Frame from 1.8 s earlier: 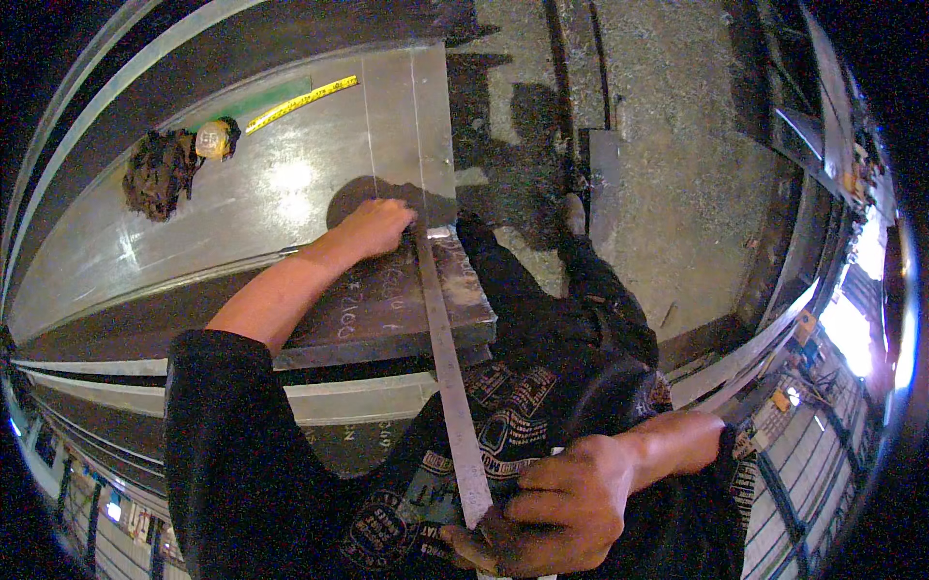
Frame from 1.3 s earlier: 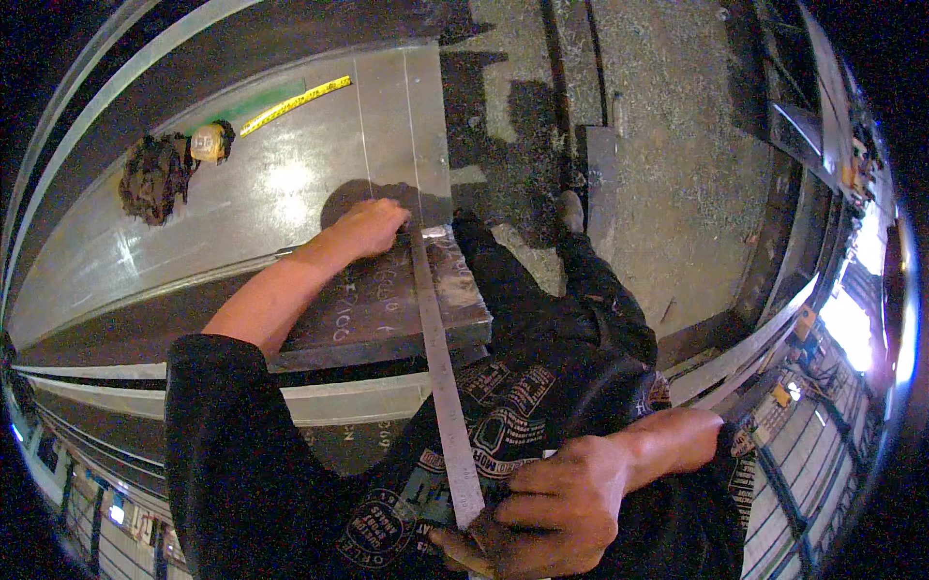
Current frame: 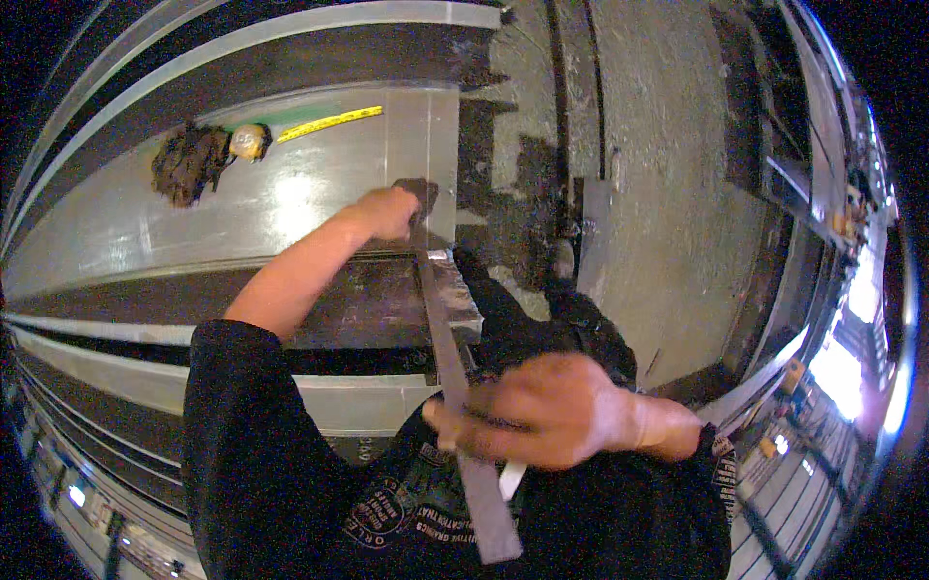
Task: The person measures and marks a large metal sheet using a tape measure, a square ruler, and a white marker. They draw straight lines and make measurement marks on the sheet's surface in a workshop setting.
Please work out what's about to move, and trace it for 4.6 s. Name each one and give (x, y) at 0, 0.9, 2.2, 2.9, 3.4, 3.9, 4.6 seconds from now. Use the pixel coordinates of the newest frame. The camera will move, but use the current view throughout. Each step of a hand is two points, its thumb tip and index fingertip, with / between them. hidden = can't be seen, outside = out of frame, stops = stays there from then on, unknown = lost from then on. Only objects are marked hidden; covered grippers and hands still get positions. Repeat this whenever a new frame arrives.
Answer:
metal L-shaped square ruler: (447, 355) outside (438, 24) (444, 17) (444, 24) stops
white chalk marker: (511, 480) outside hidden hidden hidden hidden hidden
left hand: (399, 231)/(401, 218) (333, 172)/(327, 165) (378, 103)/(379, 97) (380, 100)/(381, 93) stops
right hand: (492, 441)/(452, 413) outside outside outside outside outside outside

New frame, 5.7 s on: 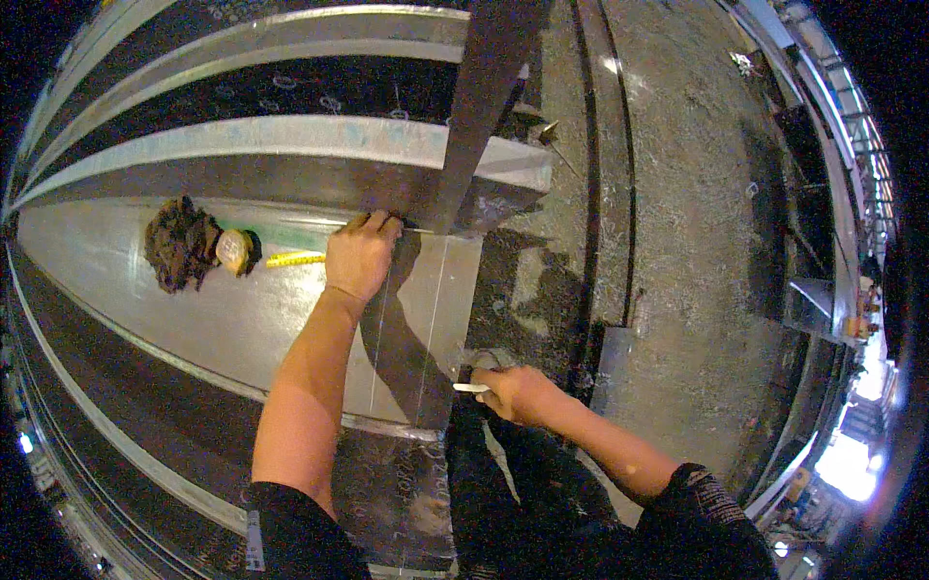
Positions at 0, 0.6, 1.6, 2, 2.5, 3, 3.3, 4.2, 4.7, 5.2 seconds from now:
metal L-shaped square ruler: (470, 123) (467, 130) (454, 165) (456, 176) (460, 177) (463, 174) (463, 170) (477, 142) (471, 140) (467, 139)
white chalk marker: (472, 387) (452, 378) (454, 377) (447, 380) (446, 382) (443, 377) stops
right hand: (479, 399)/(477, 382) (465, 394)/(467, 385) (467, 394)/(471, 375) (462, 396)/(460, 379) (462, 397)/(457, 377) stops

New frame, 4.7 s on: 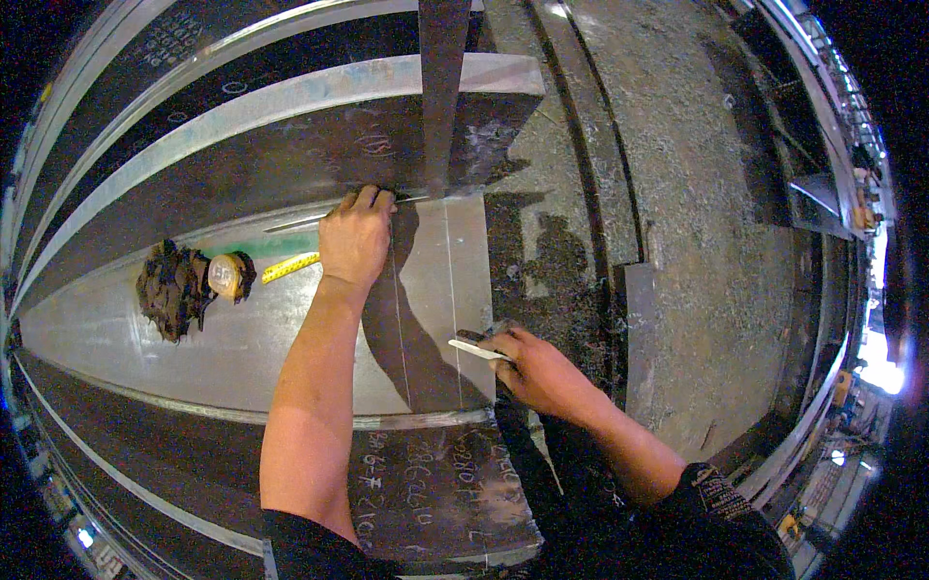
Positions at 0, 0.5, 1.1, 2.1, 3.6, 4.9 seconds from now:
metal L-shaped square ruler: (440, 99) (436, 99) (454, 97) (451, 95) (262, 170) hidden
white chalk marker: (476, 349) (478, 346) (475, 309) (451, 207) (598, 314) (642, 350)
left hand: (387, 209)/(381, 207) (384, 213)/(382, 207) (387, 212)/(384, 206) (385, 212)/(384, 201) (231, 349)/(224, 328) unknown
right hand: (500, 370)/(487, 344) (503, 365)/(487, 342) (491, 331)/(501, 317) (463, 238)/(472, 220) (608, 326)/(614, 318) (650, 357)/(653, 352)

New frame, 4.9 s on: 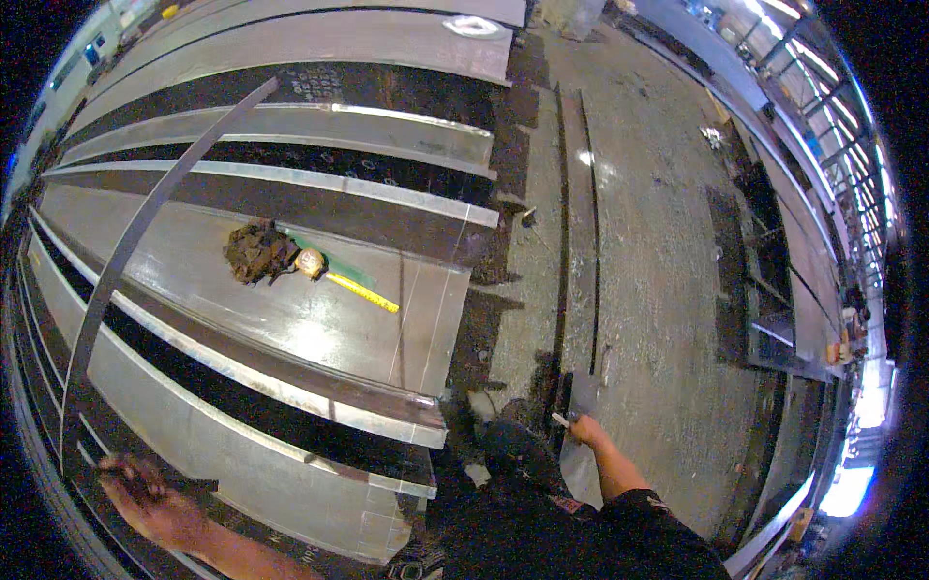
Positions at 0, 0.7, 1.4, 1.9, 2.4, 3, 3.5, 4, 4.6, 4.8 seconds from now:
metal L-shaped square ruler: (123, 254) (206, 381) (241, 285) (269, 279) (423, 215) (393, 69) (366, 70) (313, 283) (331, 328) (335, 308)
white chalk marker: (560, 420) (586, 367) (595, 336) (585, 233) (506, 83) (520, 57) (514, 69) (370, 214) (373, 246) (428, 315)
left hand: (106, 478)/(112, 455) outside (217, 465)/(231, 449) (206, 409)/(210, 399) (377, 373)/(376, 373) (517, 344)/(510, 356) (488, 365)/(479, 377) (523, 413)/(528, 414) (506, 454)/(511, 451) (482, 452)/(486, 451)
right hand: (566, 425)/(570, 425) (592, 373)/(597, 373) (600, 342)/(607, 345) (585, 242)/(590, 245) (511, 98)/(489, 82) (510, 72)/(503, 70) (494, 78)/(487, 72) (364, 196)/(334, 217) (388, 246)/(349, 242) (434, 310)/(417, 297)

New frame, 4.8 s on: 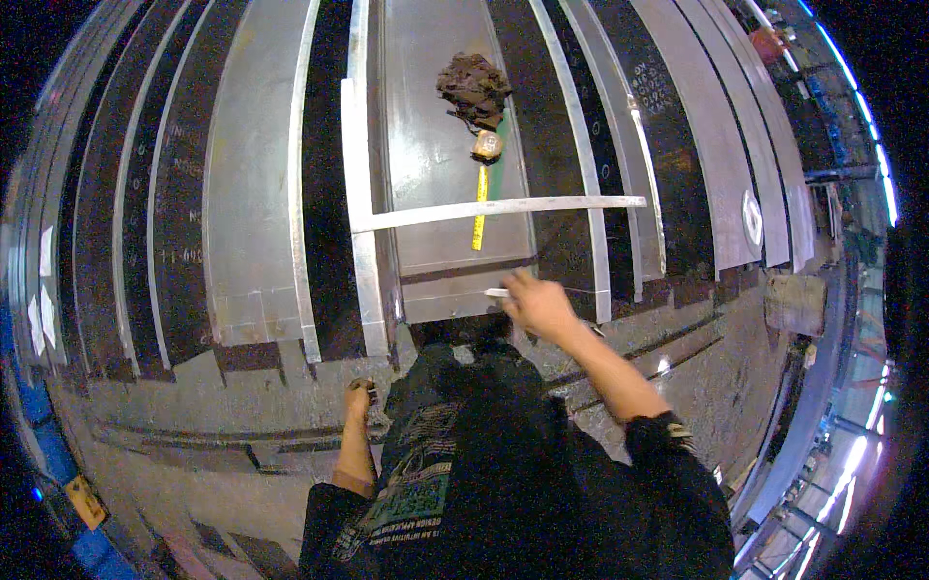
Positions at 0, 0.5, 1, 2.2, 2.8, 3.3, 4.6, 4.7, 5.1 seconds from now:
white chalk marker: (498, 293) (492, 223) (486, 164) hidden hidden hidden hidden hidden (506, 388)
yellow tape measure: (486, 145) (486, 145) (481, 168) (488, 288) stops
left hand: (371, 380)/(373, 383) (335, 423)/(328, 420) unknown
right hand: (506, 297)/(511, 276) (470, 169)/(488, 144) (471, 178)/(491, 167) (520, 463)/(514, 456) (512, 440)/(510, 434) (499, 443)/(499, 438) (492, 487)/(492, 482) (501, 501)/(499, 496) (502, 400)/(503, 389)

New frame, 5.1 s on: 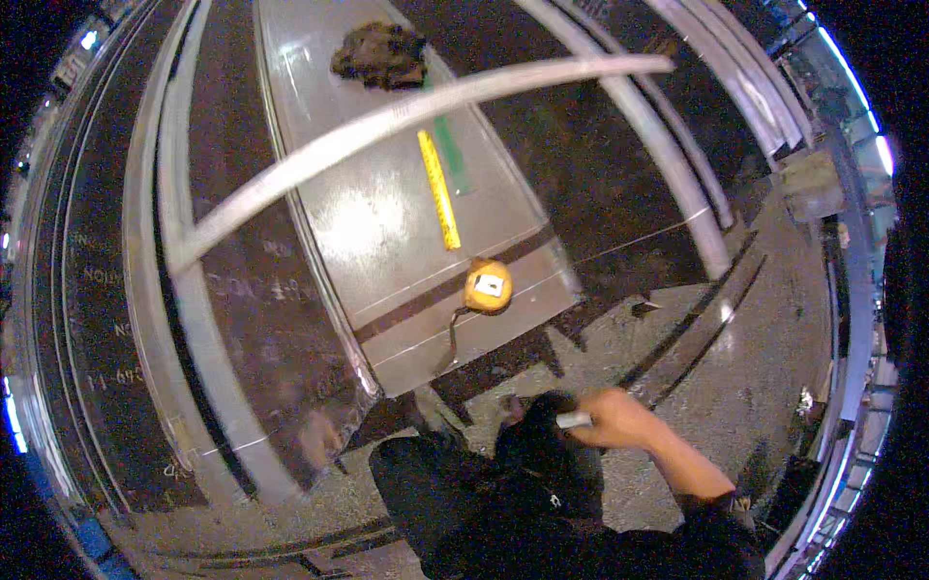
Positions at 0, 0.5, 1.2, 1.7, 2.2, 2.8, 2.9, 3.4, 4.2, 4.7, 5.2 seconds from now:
white chalk marker: (573, 420) (482, 256) (532, 376) (518, 356) (631, 287) (626, 266) (627, 263) (636, 260) (629, 265) (624, 257) (574, 332)
yellow tape measure: (488, 286) (486, 278) (482, 394) (493, 406) (438, 438) (352, 448) (347, 444) (332, 434) (364, 447) (332, 427) (333, 422)
left hand: (419, 509)/(417, 505) (467, 426)/(470, 406) (496, 394)/(473, 379) (512, 399)/(496, 385) (417, 409)/(413, 411) (357, 424)/(358, 416) (356, 425)/(356, 416) (341, 417)/(345, 405) (339, 422)/(340, 410) (344, 414)/(347, 399) (344, 411)/(346, 396)
right hand: (574, 440)/(570, 422) (485, 290)/(488, 241) (517, 400)/(504, 370) (503, 394)/(502, 374) (602, 295)/(601, 289) (600, 264)/(601, 255) (603, 261)/(600, 253) (613, 253)/(607, 252) (600, 262)/(598, 259) (612, 269)/(611, 251) (581, 324)/(578, 320)

